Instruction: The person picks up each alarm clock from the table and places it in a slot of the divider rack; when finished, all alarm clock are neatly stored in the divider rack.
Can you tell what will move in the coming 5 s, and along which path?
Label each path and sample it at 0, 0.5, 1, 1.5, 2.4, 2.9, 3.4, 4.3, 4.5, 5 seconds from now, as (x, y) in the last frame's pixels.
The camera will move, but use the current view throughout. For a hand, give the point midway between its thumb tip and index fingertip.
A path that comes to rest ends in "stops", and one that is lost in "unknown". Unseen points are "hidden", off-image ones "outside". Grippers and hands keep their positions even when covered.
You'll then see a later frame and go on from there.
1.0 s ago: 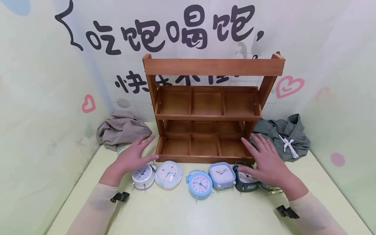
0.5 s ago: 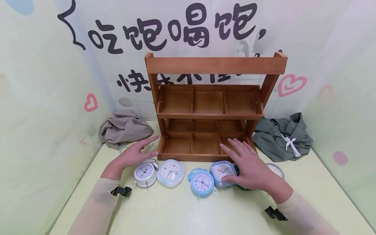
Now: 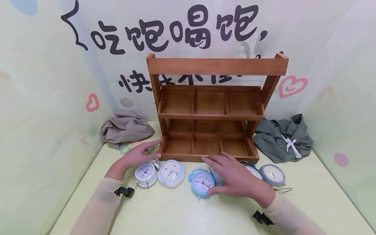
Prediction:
light blue round twin-bell alarm clock: (202, 183) (202, 183) (202, 184) (202, 184) (201, 185) (201, 176) (192, 151) (180, 141) stops
right hand: (205, 177) (201, 185) (201, 186) (201, 187) (199, 188) (198, 178) (191, 154) (179, 143) stops

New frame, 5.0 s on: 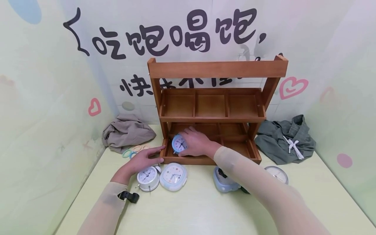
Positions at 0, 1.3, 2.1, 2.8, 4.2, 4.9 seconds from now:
periwinkle square alarm clock: (226, 180) (226, 180) (226, 179) (222, 179) (217, 168) (216, 144)
right hand: (179, 145) (210, 155) (224, 179) (222, 179) (216, 169) (214, 146)

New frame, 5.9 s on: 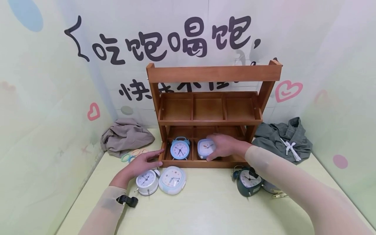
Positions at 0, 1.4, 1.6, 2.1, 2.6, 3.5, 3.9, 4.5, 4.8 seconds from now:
right hand: (206, 149) (210, 148) (216, 147) (235, 154) (243, 167) (246, 182) (243, 183) (241, 185) (239, 187)

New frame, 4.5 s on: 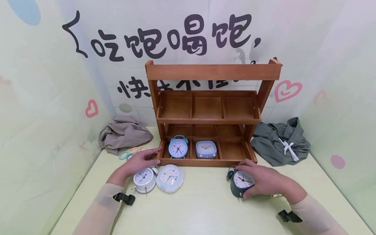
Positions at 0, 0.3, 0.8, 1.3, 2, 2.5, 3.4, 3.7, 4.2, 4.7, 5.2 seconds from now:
dark green triangular alarm clock: (242, 182) (241, 184) (241, 176) (241, 163) (235, 146) (232, 147) stops
right hand: (238, 185) (237, 186) (238, 179) (240, 164) (233, 147) (230, 146) (231, 149) (233, 143) (251, 152) (266, 169) (267, 177)

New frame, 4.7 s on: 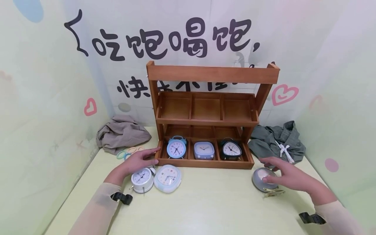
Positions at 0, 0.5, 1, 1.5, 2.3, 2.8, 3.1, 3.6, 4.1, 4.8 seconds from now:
gray round alarm clock with gold stand: (265, 180) (265, 179) (266, 180) (265, 179) (261, 169) (244, 147) (233, 138) (215, 119) (195, 107) (179, 102)
right hand: (263, 170) (264, 178) (264, 179) (262, 180) (258, 172) (240, 149) (229, 139) (209, 119) (191, 106) (174, 100)

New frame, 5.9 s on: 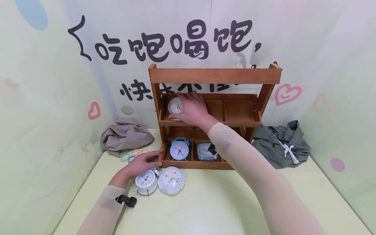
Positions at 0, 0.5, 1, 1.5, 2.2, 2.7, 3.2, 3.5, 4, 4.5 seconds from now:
pastel white rounded alarm clock: (172, 181) (172, 181) (172, 181) (172, 181) (172, 181) (171, 180) (171, 180) (174, 181) (182, 184) (182, 185)
right hand: (173, 104) (173, 103) (177, 116) (180, 141) (174, 173) (173, 179) (172, 181) (175, 182) (187, 181) (182, 183)

